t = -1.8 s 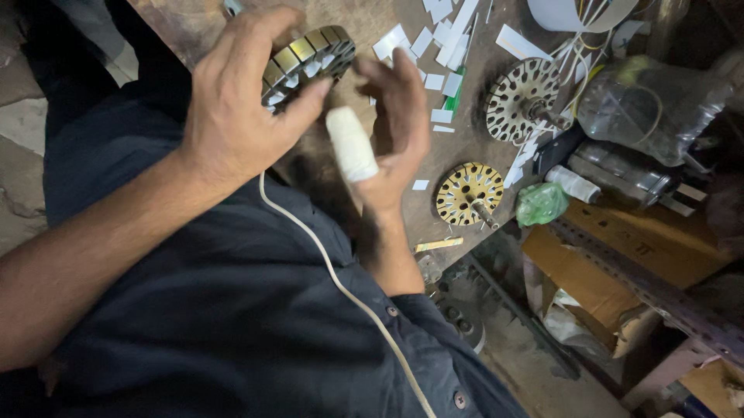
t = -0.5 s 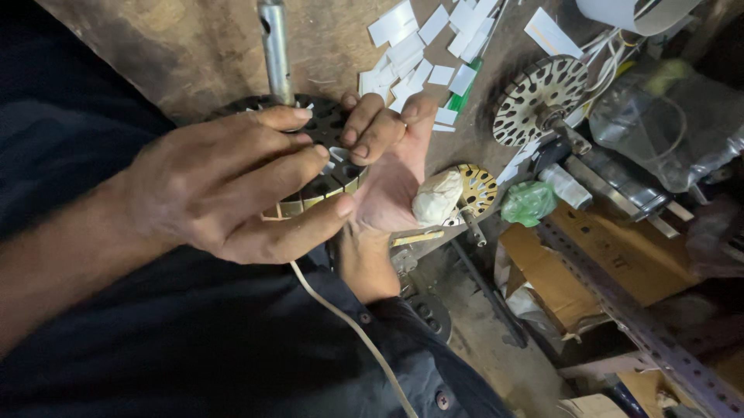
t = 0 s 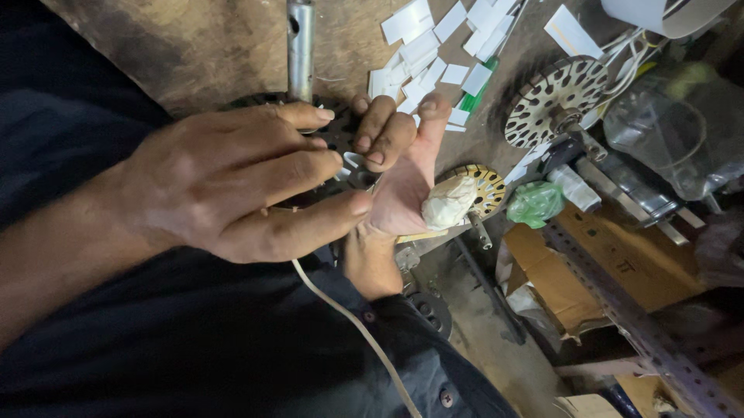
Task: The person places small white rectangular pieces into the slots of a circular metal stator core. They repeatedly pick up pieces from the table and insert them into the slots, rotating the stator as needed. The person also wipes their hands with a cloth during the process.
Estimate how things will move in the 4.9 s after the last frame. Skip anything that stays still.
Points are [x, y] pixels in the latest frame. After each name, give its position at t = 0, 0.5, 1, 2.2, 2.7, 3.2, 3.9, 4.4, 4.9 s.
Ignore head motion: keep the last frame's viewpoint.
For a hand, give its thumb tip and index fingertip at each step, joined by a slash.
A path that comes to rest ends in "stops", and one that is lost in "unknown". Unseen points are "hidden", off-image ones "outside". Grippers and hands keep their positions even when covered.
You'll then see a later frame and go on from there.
dark metal stator core with shaft: [302, 157] [303, 151] [322, 109] [280, 167] [259, 190] [259, 190] [259, 190] [253, 161] [260, 168]
small white rectangular insulation piece: hidden hidden hidden [401, 133] [358, 97] [358, 115] [343, 118] [291, 102] [291, 105]
left hand: [347, 196]/[367, 201] [360, 213]/[374, 200] [317, 107]/[316, 59] [286, 95]/[309, 40] [294, 109]/[336, 106] [320, 139]/[355, 126] [323, 120]/[328, 115] [257, 123]/[282, 79] [246, 120]/[290, 78]
right hand: [447, 203]/[420, 117] [449, 197]/[415, 115] [446, 133]/[447, 91] [382, 167]/[414, 145] [323, 118]/[356, 95] [337, 139]/[370, 114] [323, 150]/[348, 134] [287, 134]/[309, 122] [289, 123]/[301, 118]

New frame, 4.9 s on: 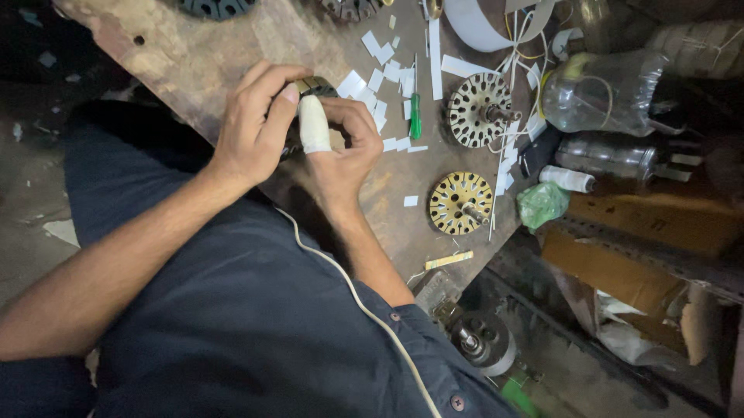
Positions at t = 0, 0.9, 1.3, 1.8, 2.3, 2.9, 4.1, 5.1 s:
dark metal stator core with shaft: [301, 114] [294, 110] [296, 109] [301, 109] [323, 146] [320, 140] [330, 99] [326, 115]
left hand: [290, 91]/[304, 74] [291, 89]/[300, 76] [289, 92]/[299, 79] [305, 109]/[290, 54] [334, 158]/[346, 127] [343, 152]/[351, 132] [333, 106]/[326, 49] [321, 115]/[314, 62]
right hand: [310, 110]/[315, 109] [295, 141]/[308, 112] [278, 161]/[318, 116] [361, 97]/[365, 61] [399, 136]/[374, 114] [397, 142]/[378, 118] [412, 113]/[391, 83] [394, 121]/[400, 106]

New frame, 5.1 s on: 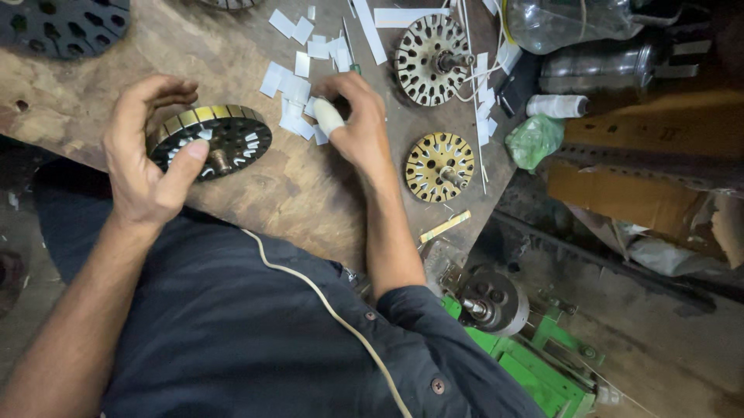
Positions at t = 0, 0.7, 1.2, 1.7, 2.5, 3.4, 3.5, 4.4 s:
dark metal stator core with shaft: [210, 142] [219, 131] [216, 134] [211, 136] [211, 122] [208, 117] [211, 118] [221, 136]
small white rectangular insulation piece: [312, 107] [256, 113] [233, 102] [227, 113] hidden [245, 115] [253, 119] [248, 121]
left hand: [204, 143]/[177, 82] [195, 125]/[195, 96] [196, 120]/[219, 105] [198, 124]/[192, 80] [199, 113]/[196, 76] [201, 125]/[198, 82] [218, 141]/[217, 104] [207, 129]/[196, 99]
right hand: [320, 107]/[321, 88] [261, 145]/[267, 119] [237, 129]/[246, 111] [239, 128]/[243, 120] [237, 124]/[243, 115] [250, 155]/[255, 117] [258, 153]/[264, 123] [254, 150]/[261, 135]

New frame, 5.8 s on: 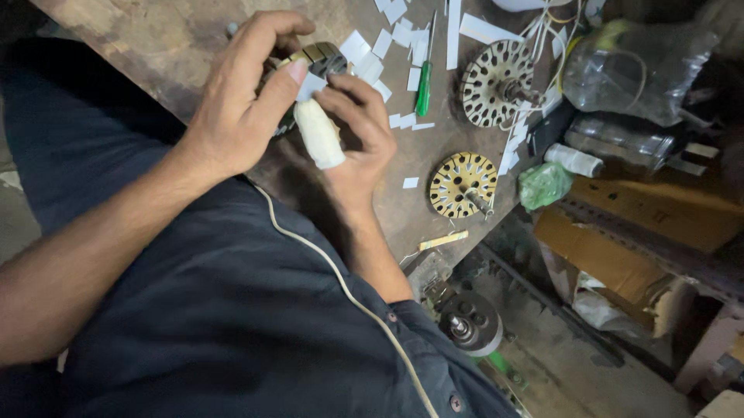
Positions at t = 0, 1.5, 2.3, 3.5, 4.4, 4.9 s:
dark metal stator core with shaft: [302, 85] [290, 108] [282, 100] [283, 101] [296, 107] [300, 104]
small white rectangular insulation piece: [309, 87] [321, 90] hidden hidden [297, 102] [299, 98]
left hand: [295, 72]/[299, 37] [293, 73]/[303, 33] [288, 65]/[300, 21] [292, 89]/[290, 43] [293, 95]/[305, 62] [288, 92]/[307, 56]
right hand: [303, 123]/[318, 99] [324, 115]/[335, 101] [298, 108]/[309, 103] [288, 123]/[299, 101] stops

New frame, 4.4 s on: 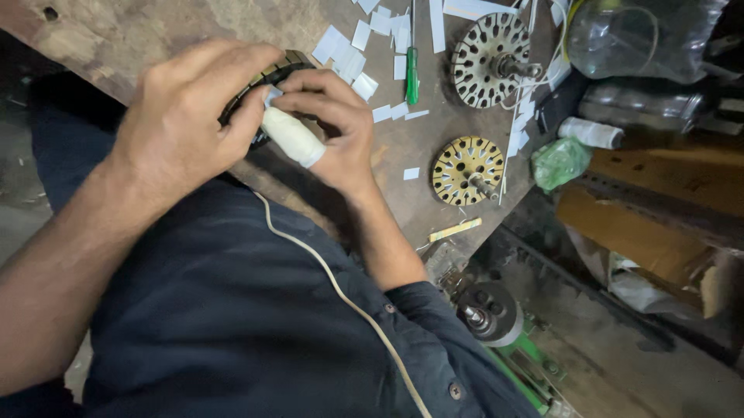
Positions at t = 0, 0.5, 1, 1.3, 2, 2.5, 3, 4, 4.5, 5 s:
dark metal stator core with shaft: [267, 100] [273, 98] [265, 102] [266, 108] [293, 128] [297, 121] [301, 121] [292, 102] [288, 115] [278, 126]
left hand: [264, 89]/[270, 53] [261, 86]/[271, 47] [259, 105]/[246, 40] [279, 111]/[244, 67] [325, 148]/[334, 128] [326, 137]/[334, 113] [330, 135]/[335, 109] [292, 93]/[253, 29] [294, 115]/[265, 55] [284, 117]/[274, 65]
right hand: [274, 126]/[279, 99] [271, 121]/[278, 97] [277, 123]/[285, 95] [325, 69]/[300, 42] [395, 117]/[354, 110] [391, 116]/[357, 118] [392, 116]/[362, 116] [384, 73]/[377, 53] [428, 23]/[440, 5] outside

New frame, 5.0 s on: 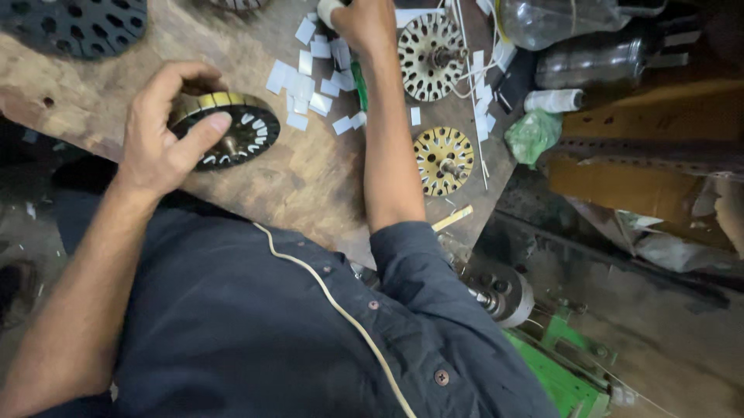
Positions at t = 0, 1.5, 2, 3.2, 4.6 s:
left hand: [227, 123]/[210, 83] [243, 113]/[248, 91] [247, 109]/[247, 105] [203, 104]/[201, 64] [233, 119]/[187, 86]
right hand: [330, 6]/outside [264, 129]/[267, 100] [262, 135]/[267, 111] [233, 121]/[244, 114] [285, 61]/[263, 40]

